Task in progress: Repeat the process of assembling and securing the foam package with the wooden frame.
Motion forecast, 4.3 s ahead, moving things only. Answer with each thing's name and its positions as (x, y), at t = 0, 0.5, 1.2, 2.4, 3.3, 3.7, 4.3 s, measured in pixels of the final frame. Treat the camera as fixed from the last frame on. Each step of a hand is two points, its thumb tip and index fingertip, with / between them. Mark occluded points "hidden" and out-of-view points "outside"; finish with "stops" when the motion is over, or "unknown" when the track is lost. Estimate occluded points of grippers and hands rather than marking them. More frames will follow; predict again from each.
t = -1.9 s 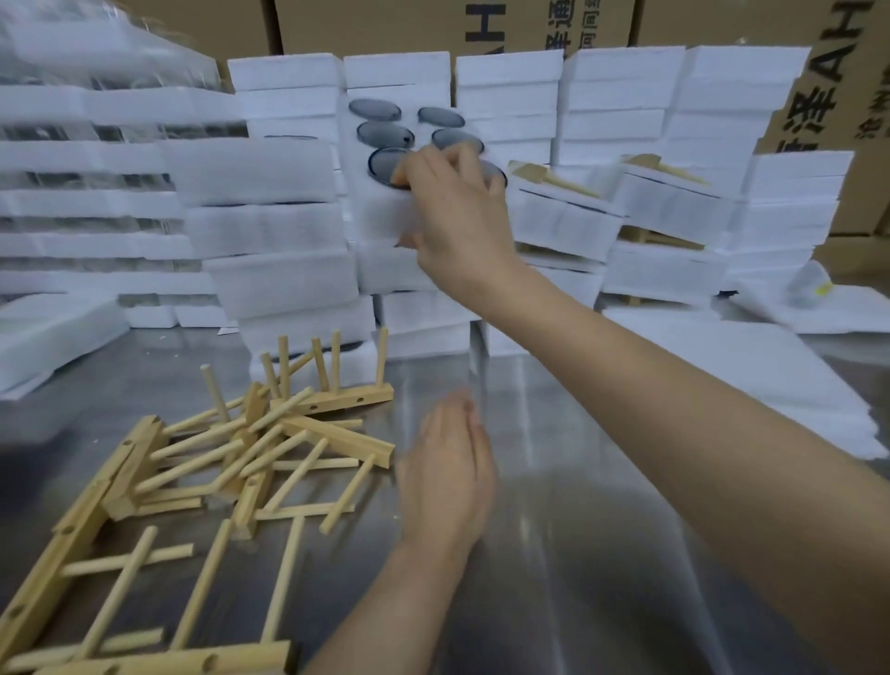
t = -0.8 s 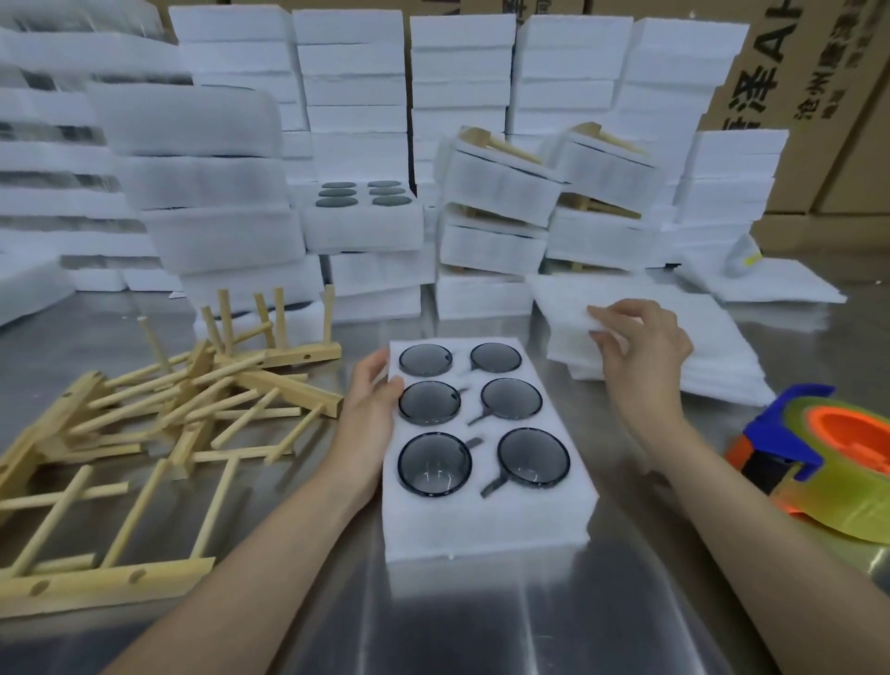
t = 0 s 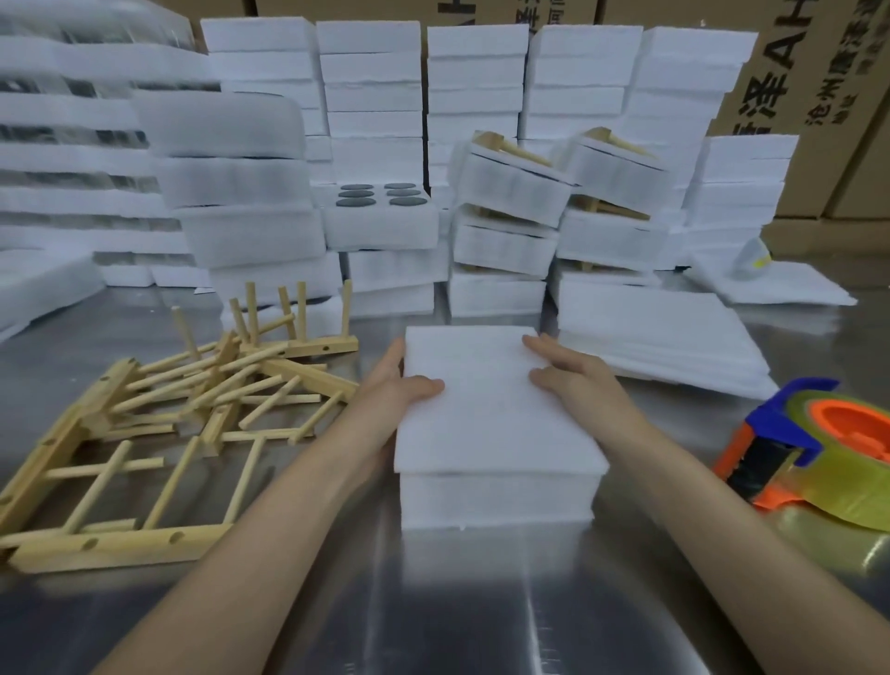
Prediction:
wooden rack with three pegs: (299, 390) (299, 390) (257, 386) (312, 335) (476, 370) (482, 375) (482, 375)
left hand: (440, 382)/(443, 349) (435, 357)/(417, 333) (342, 376)/(324, 367) (337, 331)/(335, 347) (406, 380)/(475, 354) (433, 373)/(444, 352) unknown
right hand: (530, 372)/(521, 334) (517, 366)/(517, 331) (519, 362)/(513, 332) (517, 356)/(520, 329) (540, 357)/(520, 335) (522, 346)/(521, 323) unknown

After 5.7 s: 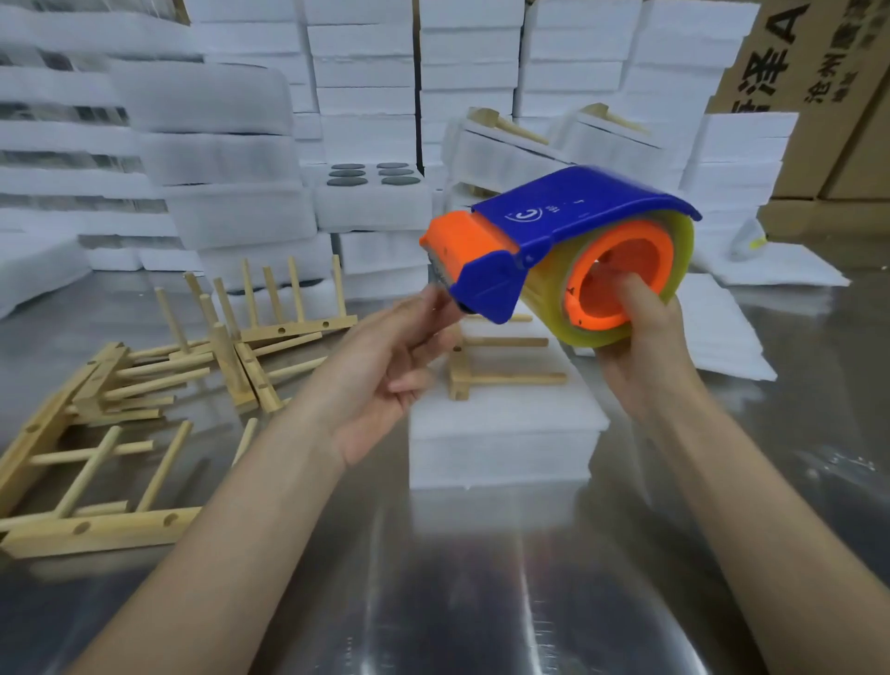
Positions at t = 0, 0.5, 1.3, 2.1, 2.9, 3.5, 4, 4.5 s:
blue and orange tape dispenser: (570, 255) (559, 262) (662, 237) (688, 285) (682, 291) (673, 304) (745, 307) (831, 309)
strip of clear tape: hidden hidden (410, 219) (457, 317) (482, 332) (552, 324) (614, 327) (654, 335)
left hand: (434, 291)/(454, 296) (431, 290)/(460, 289) (304, 236)/(298, 213) (325, 324)/(339, 327) (402, 391)/(399, 358) (544, 306)/(520, 304) (551, 311)/(518, 320) (603, 313)/(598, 320)
right hand: (596, 271)/(590, 250) (579, 286)/(569, 257) (682, 271)/(686, 220) (706, 302)/(734, 254) (709, 304)/(735, 261) (701, 322)/(759, 245) unknown

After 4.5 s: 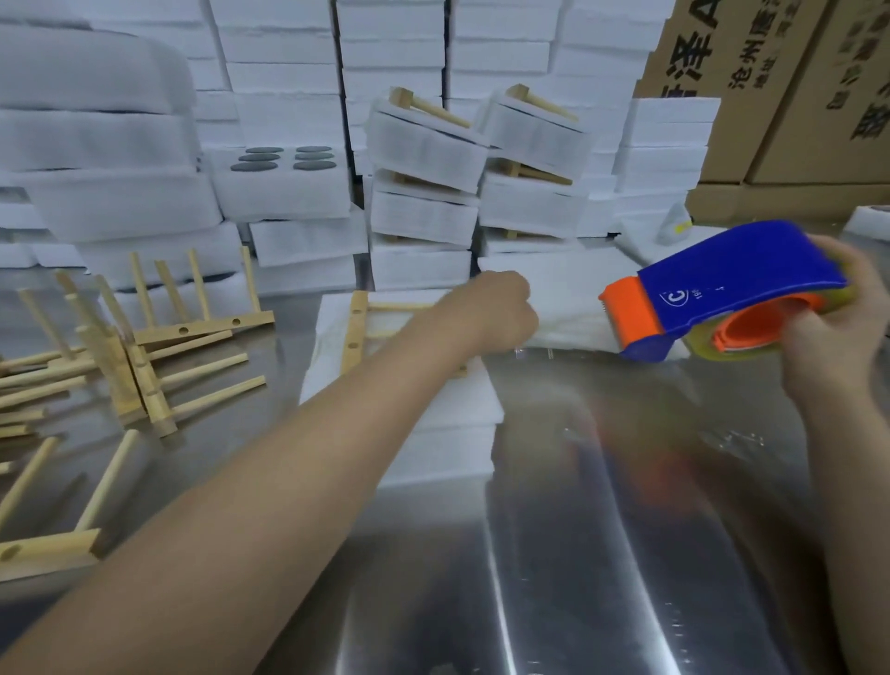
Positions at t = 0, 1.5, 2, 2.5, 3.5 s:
blue and orange tape dispenser: (726, 292) hidden (732, 390) stops
strip of clear tape: (563, 323) (462, 323) (444, 334) (456, 327) (432, 340)
white foam sheet: (563, 283) (563, 283) (563, 283) (563, 283) (579, 265)
left hand: (511, 303)/(511, 309) (574, 289)/(578, 309) (559, 245)/(578, 305) (564, 250)/(565, 297) (328, 330)/(337, 346)

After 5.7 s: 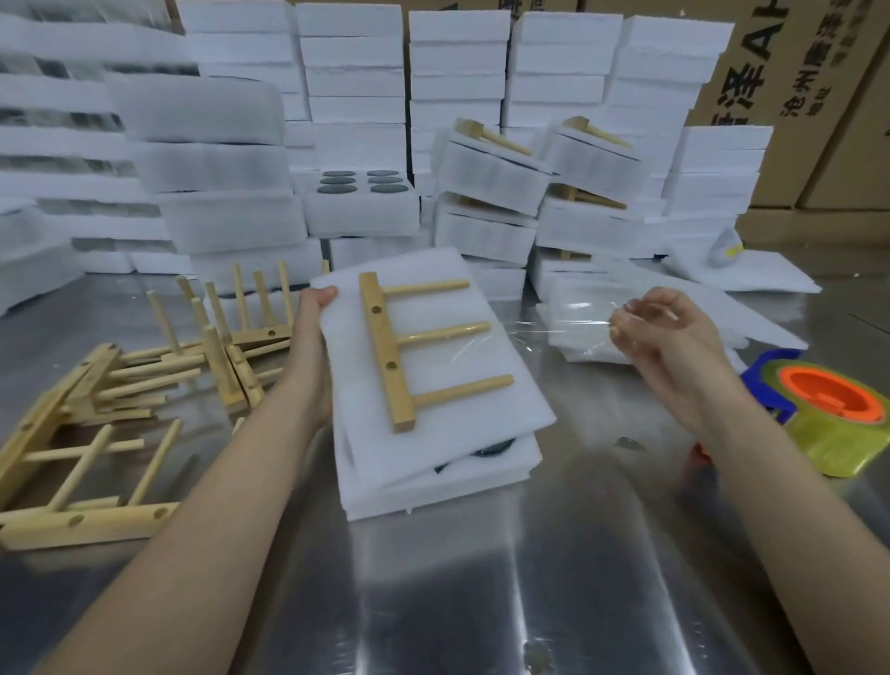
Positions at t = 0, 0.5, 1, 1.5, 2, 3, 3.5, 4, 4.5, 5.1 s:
white foam tray with six glass cups: (438, 486) (438, 486) (438, 486) (438, 486) (438, 486) (438, 486) (438, 486) (438, 486) (448, 483) (472, 499)
white foam sheet: (434, 365) (449, 382) (453, 382) (444, 389) (443, 395) (447, 392) (446, 391) (441, 393) (442, 395) (469, 398)
wooden rack with three pegs: (417, 344) (441, 360) (435, 357) (436, 363) (433, 367) (433, 365) (433, 365) (433, 365) (430, 366) (458, 373)
strip of clear tape: (501, 331) (527, 328) (519, 325) (505, 334) (515, 357) (507, 358) (506, 357) (503, 356) (504, 358) (519, 366)
left hand: (335, 290)/(369, 313) (349, 286)/(347, 300) (442, 470)/(425, 447) (413, 471)/(411, 454) (426, 371)/(383, 447) (381, 322)/(359, 354) (374, 322)/(359, 317) (363, 328)/(355, 365) (381, 330)/(369, 369) (407, 349)/(403, 362)
right hand: (612, 316)/(644, 299) (661, 286)/(693, 276) (649, 288)/(676, 282) (641, 297)/(669, 294) (590, 372)/(616, 359) (579, 376)/(600, 370) (582, 368)/(604, 365) (583, 360)/(611, 361) (575, 381)/(598, 372) (584, 389)/(603, 372)

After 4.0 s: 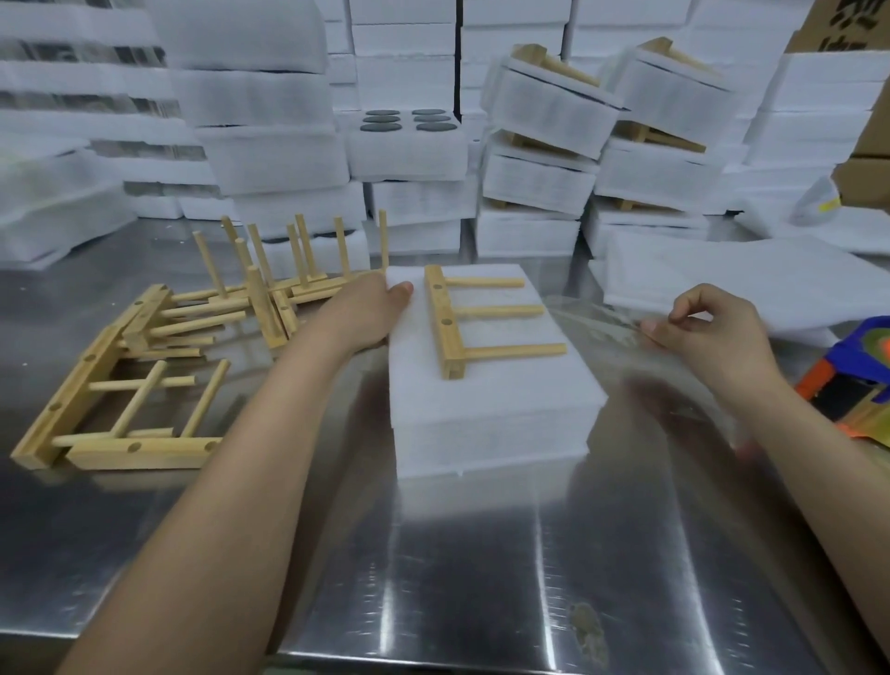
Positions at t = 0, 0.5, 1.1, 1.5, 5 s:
white foam tray with six glass cups: (492, 443) (490, 441) (513, 459) (512, 460) (501, 423)
white foam sheet: (489, 345) (489, 349) (516, 355) (518, 355) (507, 302)
wooden rack with three pegs: (473, 317) (475, 319) (506, 327) (507, 327) (506, 278)
strip of clear tape: (553, 312) (555, 315) (571, 324) (582, 327) (545, 282)
left hand: (407, 276)/(397, 315) (425, 279)/(411, 319) (452, 300)/(446, 314) (450, 300)/(453, 309) (398, 212)/(452, 238)
right hand: (644, 320)/(679, 321) (633, 343)/(662, 334) (642, 352)/(666, 334) (671, 369)/(673, 364) (584, 249)/(521, 272)

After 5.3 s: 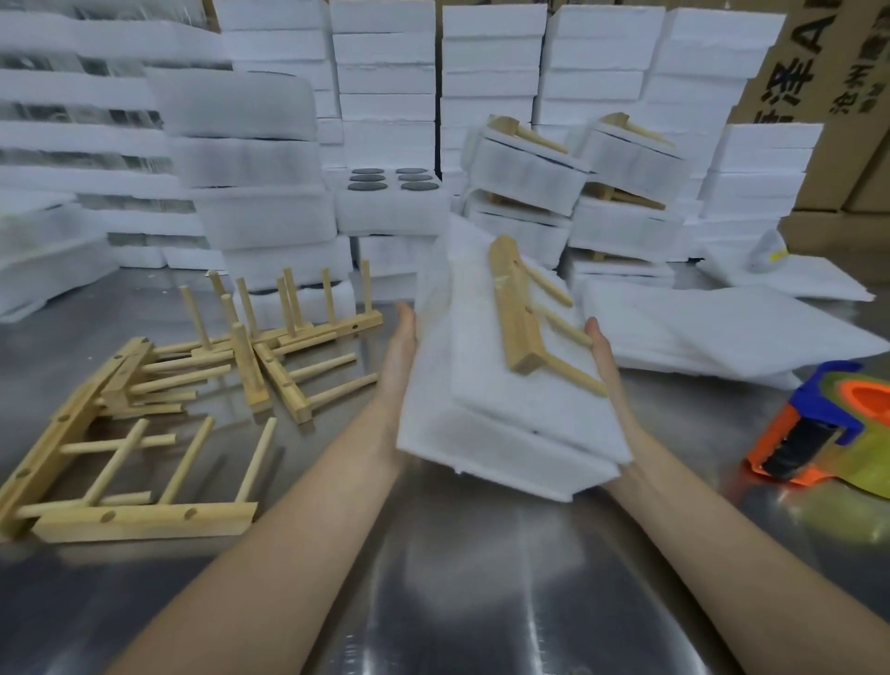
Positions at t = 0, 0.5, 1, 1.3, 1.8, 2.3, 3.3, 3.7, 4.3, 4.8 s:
white foam tray with six glass cups: (487, 438) (497, 418) (508, 397) (459, 362) (543, 18) (533, 94) (546, 103) stops
white foam sheet: (528, 348) (510, 328) (490, 307) (452, 286) outside (546, 62) (563, 72) stops
wooden rack with three pegs: (537, 313) (508, 298) (478, 282) (458, 260) outside (554, 56) stops
strip of clear tape: (556, 326) (530, 299) (502, 270) (478, 252) hidden hidden hidden hidden hidden hidden
white foam tray with six glass cups: (391, 202) (391, 202) (391, 202) (391, 202) (391, 202) (391, 202) (391, 202) (391, 202) (394, 186) (494, 328)

